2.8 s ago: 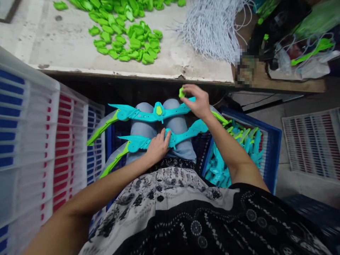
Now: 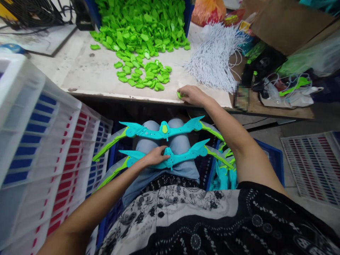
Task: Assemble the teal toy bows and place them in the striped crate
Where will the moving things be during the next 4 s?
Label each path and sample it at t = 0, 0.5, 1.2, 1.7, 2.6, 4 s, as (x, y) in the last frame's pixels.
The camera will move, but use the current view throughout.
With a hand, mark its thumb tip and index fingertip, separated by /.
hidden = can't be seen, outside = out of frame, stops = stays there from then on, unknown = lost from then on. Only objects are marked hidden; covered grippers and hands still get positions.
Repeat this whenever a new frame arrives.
teal toy bow with green tips: (165, 131) (165, 131) (165, 131) (163, 129) (158, 131) (155, 131)
small green plastic insert: (180, 94) (171, 155) (169, 156) (163, 155) stops
left hand: (170, 156)/(170, 150) (172, 144)/(169, 149) (173, 154)/(170, 150) (165, 151)/(162, 143) (167, 136)/(166, 126) (181, 144)/(180, 131)
right hand: (182, 97)/(180, 96) (172, 159)/(169, 157) (169, 159)/(168, 140) (194, 119)/(191, 117) (217, 83)/(219, 82) (233, 160)/(234, 160)

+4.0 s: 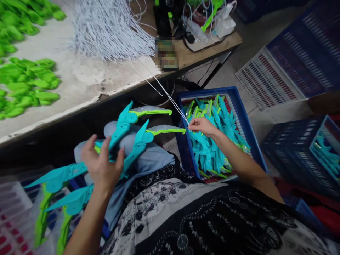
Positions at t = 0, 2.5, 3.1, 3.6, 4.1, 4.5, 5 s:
white bow string: (171, 100) (147, 168) stops
white bow string: (166, 95) (165, 98) (157, 89) (161, 91) (163, 86) (167, 88) (146, 117)
left hand: (124, 149)/(113, 137) (98, 200)/(102, 194) (148, 149)/(150, 146) (167, 122)/(169, 120) (172, 117)/(172, 118) (169, 118)/(168, 121) unknown
right hand: (187, 129)/(190, 127) (188, 123)/(189, 123) (168, 78)/(171, 78) (172, 112)/(175, 114) (170, 115)/(172, 116) (171, 118)/(170, 114) (173, 119)/(176, 104)

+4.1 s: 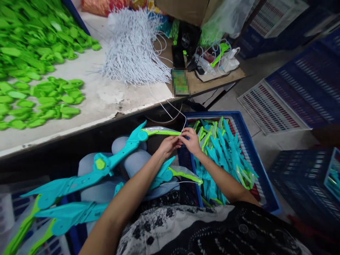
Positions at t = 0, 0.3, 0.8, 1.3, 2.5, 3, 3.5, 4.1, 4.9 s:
teal toy bow with green tips: (101, 166) (100, 165) (101, 164) (102, 164) (107, 166) (107, 166) (101, 173) (77, 200) (87, 201)
white bow string: (174, 108) (178, 110) (160, 133) (117, 185) (62, 205) (73, 197) (58, 214) (65, 220) (85, 217)
right hand: (179, 136)/(180, 137) (179, 138)/(179, 135) (180, 140)/(185, 125) (168, 138)/(167, 133) (94, 178)/(85, 171) (93, 178)/(86, 171) (59, 191)/(50, 183) outside outside

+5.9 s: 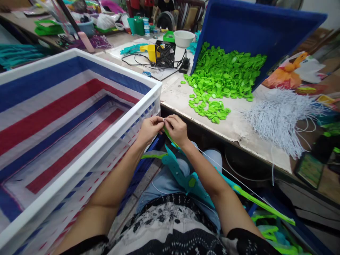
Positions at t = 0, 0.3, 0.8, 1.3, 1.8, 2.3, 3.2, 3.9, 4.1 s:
teal toy bow with green tips: (192, 183) (192, 183) (192, 183) (192, 183) (192, 183) (192, 217) (191, 220) (192, 222) (190, 227)
white bow string: (162, 191) (162, 191) (162, 191) (162, 191) (158, 193) (159, 222) (152, 231) (152, 232) (152, 234)
white bow string: (223, 169) (222, 170) (220, 176) (166, 131) (193, 186) stops
left hand: (166, 124)/(167, 122) (167, 124)/(169, 123) (169, 125)/(170, 125) (160, 134)/(160, 131) (157, 184)/(156, 185) (132, 175)/(132, 171) (136, 166)/(135, 166) (135, 165)/(136, 158) (135, 166)/(137, 160)
right hand: (166, 121)/(163, 121) (168, 122)/(166, 123) (171, 123)/(170, 125) (167, 128)/(167, 131) (145, 161)/(141, 159) (149, 175)/(146, 164) (150, 177)/(147, 165) (148, 179)/(146, 166) (146, 176)/(141, 165)

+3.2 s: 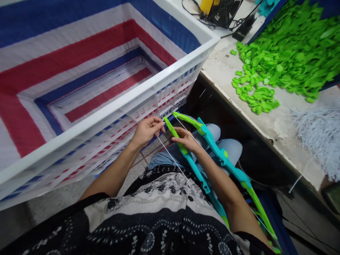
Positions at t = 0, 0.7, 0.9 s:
left hand: (167, 124)/(163, 124) (167, 122)/(165, 118) (167, 123)/(166, 119)

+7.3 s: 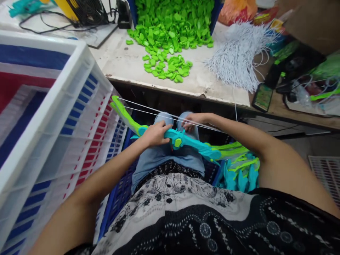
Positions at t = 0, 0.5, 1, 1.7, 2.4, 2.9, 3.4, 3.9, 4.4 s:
teal toy bow with green tips: (177, 141) (176, 135) (173, 138) (191, 135) (109, 151) (78, 157) (86, 155) (81, 155) (76, 154)
teal toy bow with green tips: (181, 132) (173, 140) (169, 144) (188, 142) (116, 155) (85, 161) (92, 160) (95, 155) (95, 155)
small green plastic insert: (178, 142) (177, 135) (172, 139) (191, 135) (109, 151) (78, 157) (86, 155) (79, 154) (76, 153)
white bow string: (173, 119) (178, 117) (182, 119) (198, 110) (95, 147) (53, 162) (67, 156) (68, 143) (62, 159)
white bow string: (174, 116) (178, 116) (178, 116) (197, 107) (106, 144) (63, 161) (68, 152) (80, 141) (89, 139)
left hand: (167, 138)/(172, 125) (166, 128)/(173, 124) (166, 129)/(176, 124) (176, 123)/(180, 120) unknown
right hand: (183, 128)/(182, 128) (196, 138)/(195, 131) (185, 156)/(188, 139) (223, 146)/(224, 132) (17, 104)/outside (27, 110)/(21, 111) (31, 111)/(24, 111) stops

